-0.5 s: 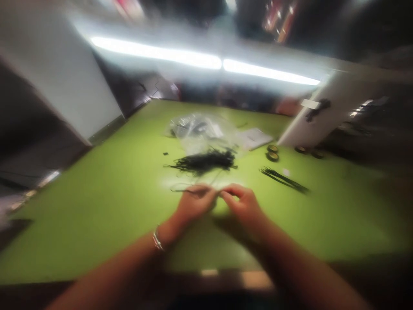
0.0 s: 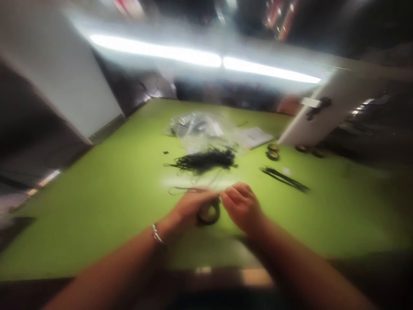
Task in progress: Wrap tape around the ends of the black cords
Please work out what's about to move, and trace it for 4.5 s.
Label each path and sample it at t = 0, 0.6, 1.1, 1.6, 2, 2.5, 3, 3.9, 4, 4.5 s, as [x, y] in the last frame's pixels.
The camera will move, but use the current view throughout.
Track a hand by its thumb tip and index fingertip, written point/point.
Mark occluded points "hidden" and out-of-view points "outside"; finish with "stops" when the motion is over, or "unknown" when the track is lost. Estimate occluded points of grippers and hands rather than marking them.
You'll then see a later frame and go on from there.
black tape roll: [208, 212] hidden hidden hidden hidden [211, 209] [209, 207] [206, 204] [207, 203] [210, 196]
thin black cord: [197, 189] [198, 194] [202, 192] [195, 198] [198, 197] [224, 194] [219, 194] [217, 192] [217, 190] [222, 193]
left hand: [219, 192]/[211, 200] [222, 192]/[218, 196] unknown
right hand: [224, 197]/[217, 199] [224, 193]/[222, 199] [224, 195]/[225, 201] [221, 196]/[217, 194] [225, 195]/[224, 199] [229, 196]/[225, 201] [222, 196]/[219, 198] [226, 193]/[223, 192] [225, 192]/[222, 191] [227, 192]/[229, 199]

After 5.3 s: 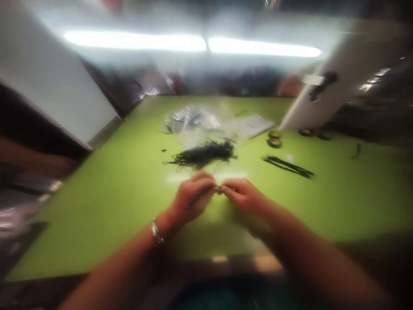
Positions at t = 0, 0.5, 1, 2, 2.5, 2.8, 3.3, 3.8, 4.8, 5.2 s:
black tape roll: [207, 196] [207, 200] [208, 191] [207, 190] [202, 189] [207, 188] [201, 186] [210, 189] [203, 188] [208, 198]
left hand: [216, 189]/[219, 190] [216, 186]/[217, 193] [218, 192]/[221, 189] [218, 192]/[223, 184] [213, 186]/[214, 189] [216, 190]/[221, 183] [216, 185]/[214, 189] [219, 194]/[221, 170] [220, 188]/[216, 190] [218, 189]/[218, 188]
right hand: [221, 189]/[223, 198] [230, 188]/[221, 187] [222, 188]/[221, 195] [224, 187]/[223, 189] [221, 188]/[218, 187] [222, 187]/[223, 194] [227, 186]/[223, 184] [225, 185]/[224, 191] [221, 191]/[224, 202] [227, 187]/[224, 185]

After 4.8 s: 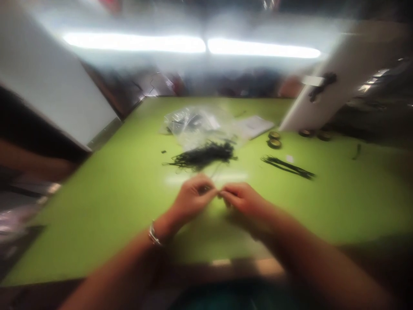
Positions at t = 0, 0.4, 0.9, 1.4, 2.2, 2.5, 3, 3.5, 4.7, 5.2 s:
black tape roll: [203, 190] [208, 200] [204, 191] [209, 196] [204, 190] [204, 193] hidden hidden hidden hidden
thin black cord: [219, 192] [222, 186] [220, 191] [226, 186] [223, 189] [220, 194] hidden hidden hidden hidden
thin black cord: hidden hidden hidden hidden hidden hidden hidden hidden [211, 155] [202, 150]
left hand: [220, 190]/[216, 191] [219, 191]/[218, 189] [216, 189]/[220, 187] [218, 191]/[220, 187] [219, 192]/[223, 187] [217, 194]/[220, 196] outside outside [226, 189]/[222, 195] [225, 190]/[223, 193]
right hand: [222, 193]/[225, 204] [228, 189]/[224, 187] [222, 190]/[224, 202] [229, 187]/[226, 188] [223, 191]/[225, 201] [220, 194]/[229, 207] outside outside [220, 151]/[217, 152] [207, 142]/[207, 147]

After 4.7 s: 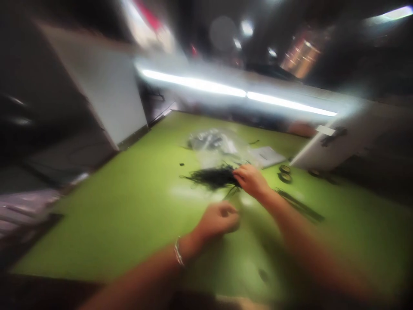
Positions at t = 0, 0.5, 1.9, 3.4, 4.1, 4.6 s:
thin black cord: [226, 177] [218, 170] [234, 197] [218, 203] stops
left hand: [244, 215]/[238, 220] [241, 216]/[237, 218] [245, 220]/[242, 205] [239, 213]/[238, 216] [243, 207]/[239, 215] [238, 205]/[229, 216]
right hand: [236, 174]/[232, 175] [225, 164]/[223, 168] [246, 203]/[245, 210] [244, 213]/[237, 209] [253, 201]/[247, 201] [243, 213]/[238, 216]

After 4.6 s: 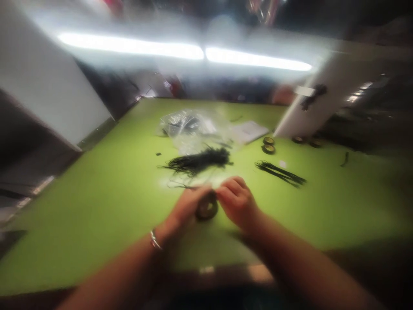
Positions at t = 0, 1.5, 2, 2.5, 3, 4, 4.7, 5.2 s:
black tape roll: [206, 207] hidden [205, 205] [205, 204] [206, 203] [201, 209] [202, 193] [200, 203]
left hand: [214, 184]/[208, 197] [215, 188]/[213, 193] [215, 185]/[209, 197] [214, 189]/[212, 196] [214, 195]/[217, 194] [215, 187]/[210, 198] [216, 194]/[216, 194] [213, 187]/[212, 196]
right hand: [220, 192]/[216, 196] [219, 193]/[213, 185] [222, 193]/[218, 199] [216, 195]/[215, 200] [228, 186]/[225, 189] [222, 193]/[216, 193] [220, 192]/[222, 198] [223, 193]/[219, 193]

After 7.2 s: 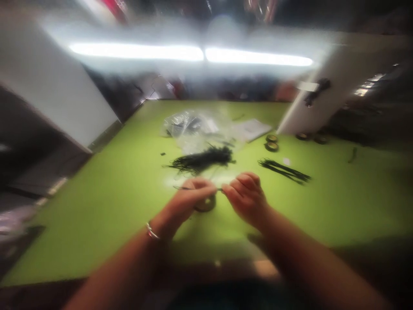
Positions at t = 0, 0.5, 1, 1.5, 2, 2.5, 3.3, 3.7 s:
black tape roll: [205, 201] [203, 190] [204, 198] [201, 189] [204, 202] [201, 191] stops
right hand: [226, 189]/[223, 191] [223, 192]/[220, 196] [228, 183]/[226, 186] [222, 189]/[222, 196] [227, 191]/[221, 193] [220, 193]/[222, 199] [221, 190]/[220, 195] [225, 187]/[226, 193]

